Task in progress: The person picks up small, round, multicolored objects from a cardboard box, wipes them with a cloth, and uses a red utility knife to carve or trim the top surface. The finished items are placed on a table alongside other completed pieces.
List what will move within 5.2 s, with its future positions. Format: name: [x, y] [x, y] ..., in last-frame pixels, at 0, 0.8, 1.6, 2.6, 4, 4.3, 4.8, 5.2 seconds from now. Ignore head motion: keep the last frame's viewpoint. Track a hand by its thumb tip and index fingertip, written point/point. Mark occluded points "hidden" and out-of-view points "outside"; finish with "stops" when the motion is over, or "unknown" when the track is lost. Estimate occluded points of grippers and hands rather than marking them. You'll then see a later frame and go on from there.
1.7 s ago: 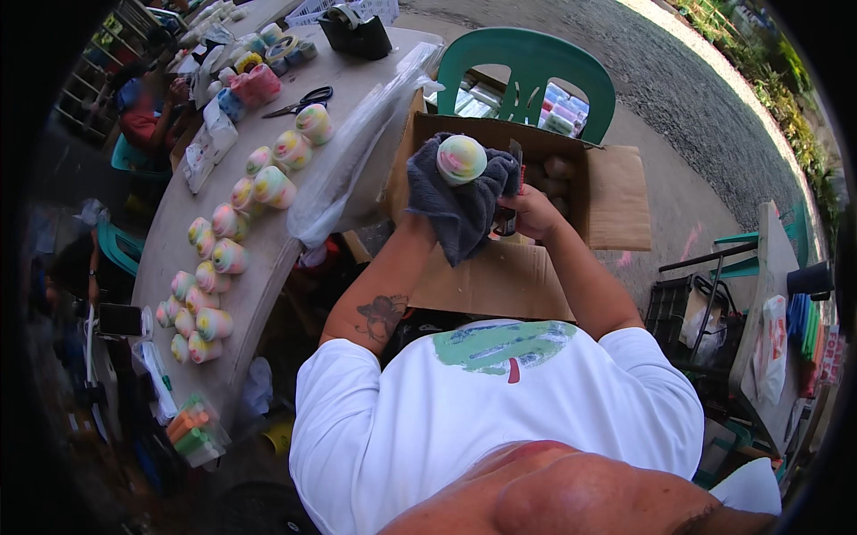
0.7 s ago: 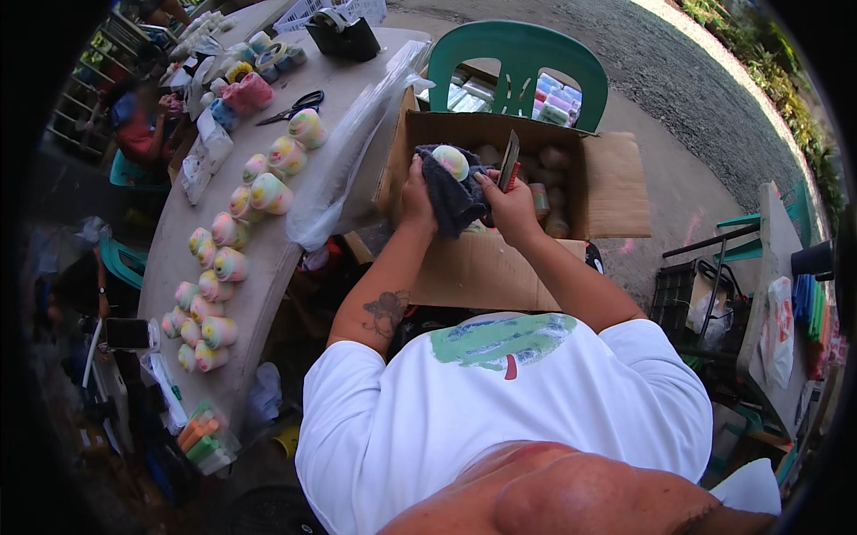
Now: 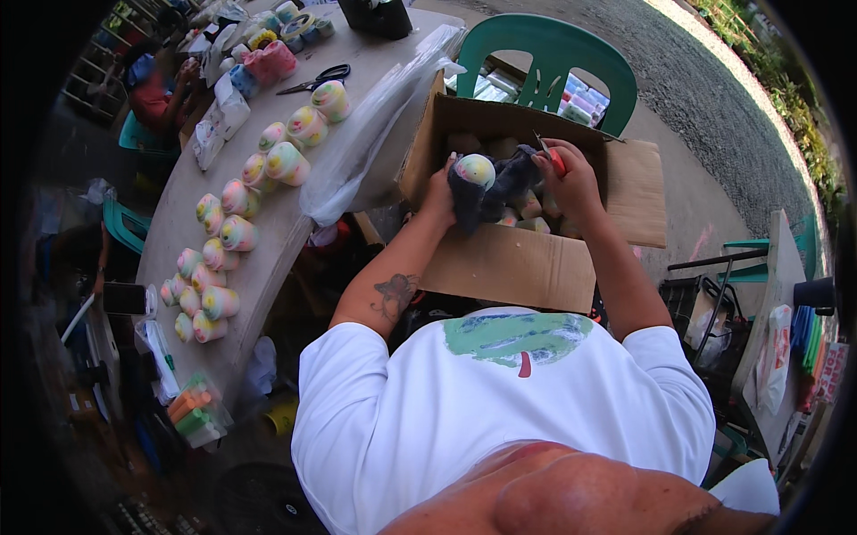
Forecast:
dark gray cloth: [485, 198] [475, 193] [470, 183] [458, 194] [456, 183] [461, 189] [399, 215] [349, 294]
red utility knife: [552, 158] [348, 100] hidden hidden [597, 125] [475, 179] [467, 116] [354, 250]
round multicolored candle: [473, 171] [335, 120] [317, 140] stops
round multicolored candle: hidden hidden hidden hidden [465, 162] [438, 168] [391, 178] [367, 192]
left hand: [452, 153]/[477, 162] [460, 155]/[485, 158] [506, 197]/[508, 177] [490, 190]/[494, 184] [508, 168]/[508, 153] [515, 185]/[514, 159] [451, 180]/[444, 164] [352, 235]/[371, 208]
right hand: [534, 161]/[541, 144] [333, 133]/[340, 98] [559, 158]/[563, 148] [499, 150]/[492, 132] [559, 131]/[570, 134] [477, 193]/[470, 168] [428, 146]/[449, 140] [352, 262]/[355, 237]

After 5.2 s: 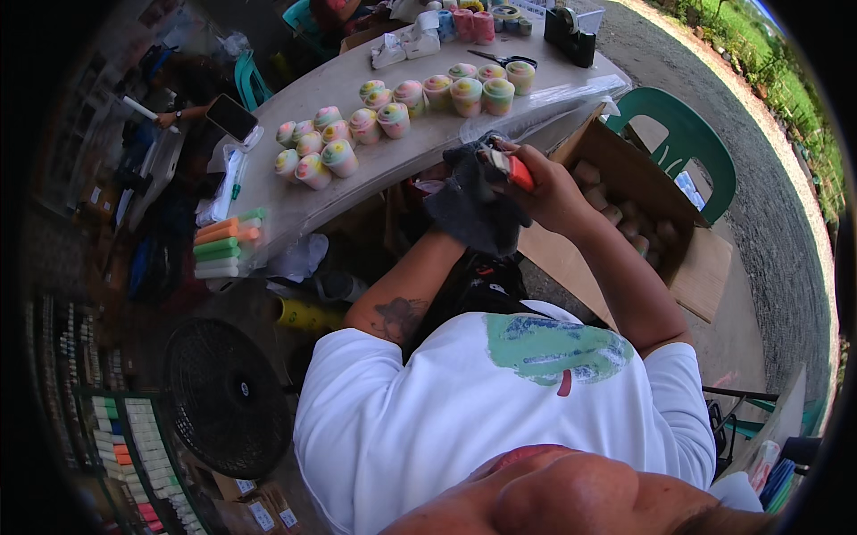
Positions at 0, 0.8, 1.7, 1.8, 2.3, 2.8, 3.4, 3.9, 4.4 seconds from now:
dark gray cloth: [477, 203] [477, 184] [455, 198] [464, 200] [519, 165] [543, 191] [588, 193] [587, 200] [569, 188]
red utility knife: [510, 167] [549, 186] [448, 100] [444, 101] [658, 184] [662, 185] [668, 186] [641, 215] [633, 167]
round multicolored candle: [533, 143] [484, 141] [435, 116] stops
round multicolored candle: hidden hidden hidden hidden hidden hidden [634, 180] [609, 166] [585, 167]
left hand: [505, 164]/[528, 156] [470, 129]/[497, 141] [459, 157]/[467, 146] [467, 165]/[477, 154] [520, 136]/[535, 124] [572, 198]/[578, 182] [626, 208]/[630, 190] [611, 172]/[623, 173] [609, 168]/[621, 168]
right hand: [504, 174]/[517, 159] [517, 192]/[532, 187] [428, 133]/[447, 102] [426, 128]/[446, 103] [641, 189]/[645, 188] [599, 231]/[602, 204] [649, 185]/[654, 189] [656, 198]/[633, 202] [596, 174]/[615, 170]

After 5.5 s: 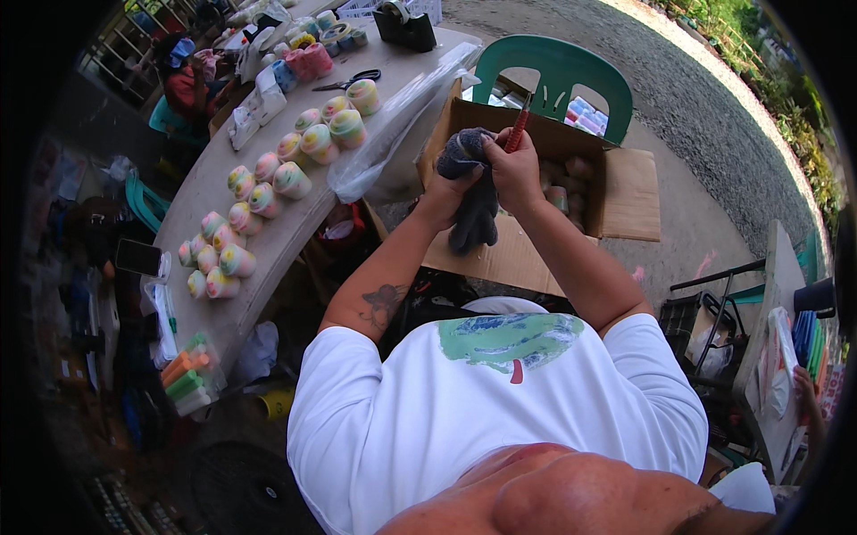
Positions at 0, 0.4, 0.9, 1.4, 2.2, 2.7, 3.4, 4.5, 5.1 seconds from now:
dark gray cloth: [469, 181] [451, 165] [448, 188] [466, 207] [396, 199] [386, 172] [529, 165] [471, 195] [477, 185]
red utility knife: [517, 131] [496, 130] [466, 138] [533, 158] [403, 72] [387, 85] [612, 138] [560, 177] [532, 101]
round multicolored candle: hidden hidden [447, 162] [454, 169] [376, 105] [350, 107] stops
left hand: [481, 167]/[480, 151] [419, 127]/[444, 123] [422, 133]/[451, 133] [431, 145]/[459, 148] [384, 136]/[398, 135] [359, 130]/[373, 127] [507, 145]/[528, 147] [504, 184]/[501, 165] [513, 173]/[499, 149]
right hand: [481, 137]/[494, 136] [463, 138]/[478, 137] [449, 149]/[462, 133] [499, 184]/[516, 156] [374, 110]/[397, 89] [365, 110]/[387, 91] [587, 144]/[593, 148] [544, 202]/[565, 192] [500, 132]/[514, 116]

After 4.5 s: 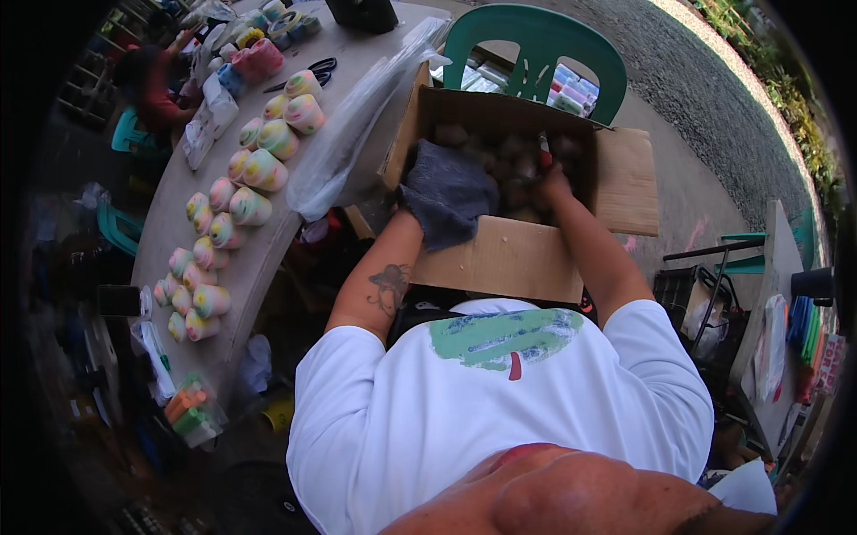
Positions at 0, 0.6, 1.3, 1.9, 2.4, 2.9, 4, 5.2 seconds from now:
dark gray cloth: [447, 191] [454, 183] [455, 167] [454, 175] [439, 172] [436, 170] [440, 188] [446, 193]
red utility knife: [545, 152] [512, 83] [513, 132] [522, 147] [493, 196] [493, 198] [509, 166] [507, 172]
round multicolored candle: hidden [473, 146] [491, 153] [472, 135] [458, 128] [457, 129] [448, 141] [450, 149]
left hand: [484, 178]/[479, 155] [493, 167]/[476, 140] [483, 150]/[467, 136] [456, 128]/[478, 128] [472, 137]/[466, 122] [478, 138]/[468, 125] [425, 126]/[464, 127] [501, 176]/[484, 153]
right hand: [528, 181]/[551, 168] [476, 122]/[491, 99] [484, 177]/[510, 137] [504, 164]/[519, 138] [490, 188]/[485, 175] [489, 193]/[487, 177] [514, 182]/[508, 157] [523, 191]/[515, 168]

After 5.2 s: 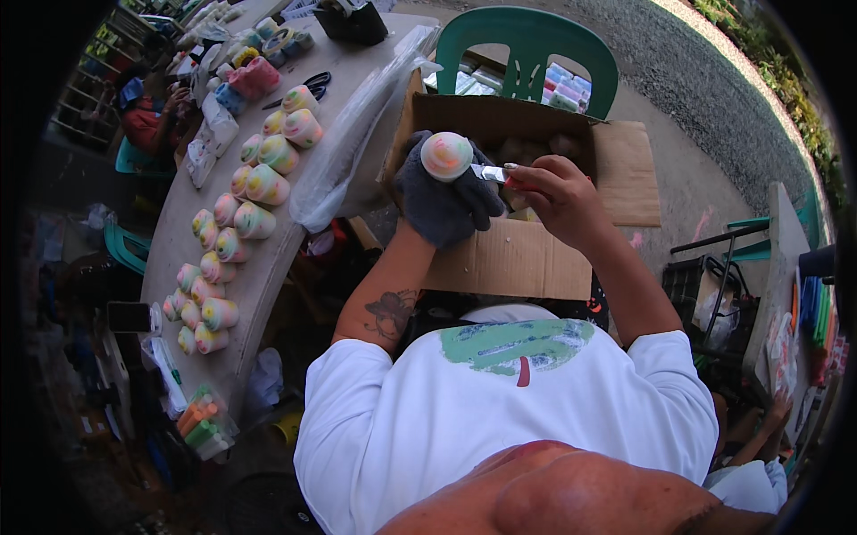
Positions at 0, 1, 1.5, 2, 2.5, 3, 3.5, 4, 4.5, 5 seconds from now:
dark gray cloth: [445, 201] [451, 206] [449, 208] [454, 209] [441, 212] [442, 207] [445, 203] [440, 194] [427, 217] [423, 240]
red utility knife: [503, 177] [515, 166] [502, 175] [541, 145] [496, 168] [496, 162] [501, 162] [524, 131] [507, 204] [489, 224]
round multicolored candle: [446, 156] [445, 160] [447, 162] [450, 163] [442, 164] [448, 160] [453, 157] [468, 145] [444, 183] [445, 223]
left hand: [497, 180]/[480, 159] [493, 181]/[482, 168] [491, 185]/[478, 168] [487, 174]/[481, 162] [485, 191]/[479, 174] [485, 197]/[480, 176] [486, 191]/[483, 169] [481, 175]/[478, 165] [480, 197]/[469, 184] [471, 224]/[459, 191]
right hand: [521, 194]/[511, 171] [534, 184]/[524, 158] [524, 190]/[510, 167] [540, 160]/[533, 135] [495, 162]/[492, 165] [491, 161]/[493, 162] [495, 164]/[498, 164] [524, 141]/[520, 127] [493, 197]/[488, 185] [489, 235]/[488, 219]

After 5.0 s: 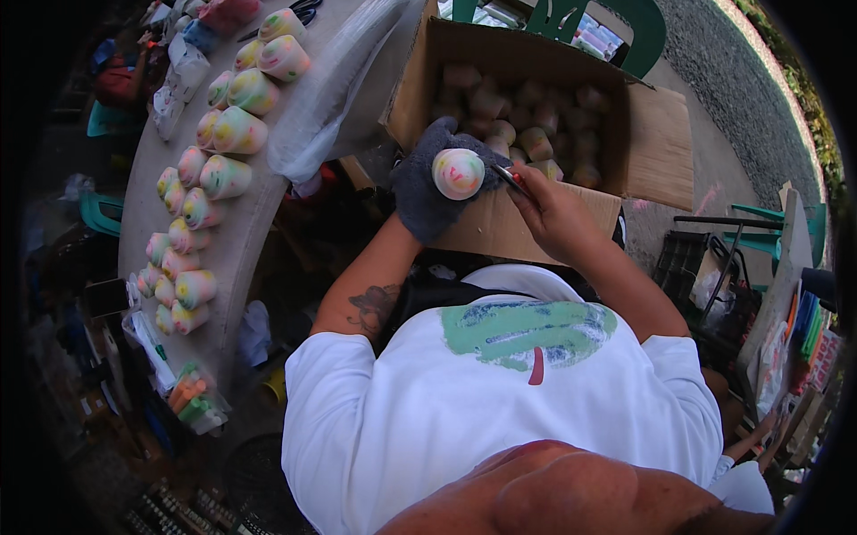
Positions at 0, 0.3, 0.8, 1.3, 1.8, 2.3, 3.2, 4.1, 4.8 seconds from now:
dark gray cloth: [431, 191] [430, 192] [431, 191] [430, 190] [428, 190] [429, 188] [422, 200] stops
red utility knife: [513, 181] [508, 176] [506, 177] [505, 178] [505, 179] [504, 184] [516, 210] stops
round multicolored candle: [458, 173] [461, 176] [461, 175] [460, 175] [458, 176] [458, 173] [436, 181] stops
left hand: [489, 176]/[478, 137] [491, 178]/[469, 132] [489, 176]/[492, 157] [487, 177]/[493, 155] [487, 175]/[493, 150] [487, 173]/[488, 145] [487, 184]/[481, 156] [483, 190]/[483, 148] [482, 185]/[477, 148]
right hand: [513, 194]/[511, 174] [511, 194]/[511, 174] [510, 191]/[514, 182] [508, 191]/[515, 186] [508, 196]/[514, 186] [505, 203]/[510, 195] [495, 183]/[480, 167] [492, 186]/[468, 161] [489, 193]/[467, 161]

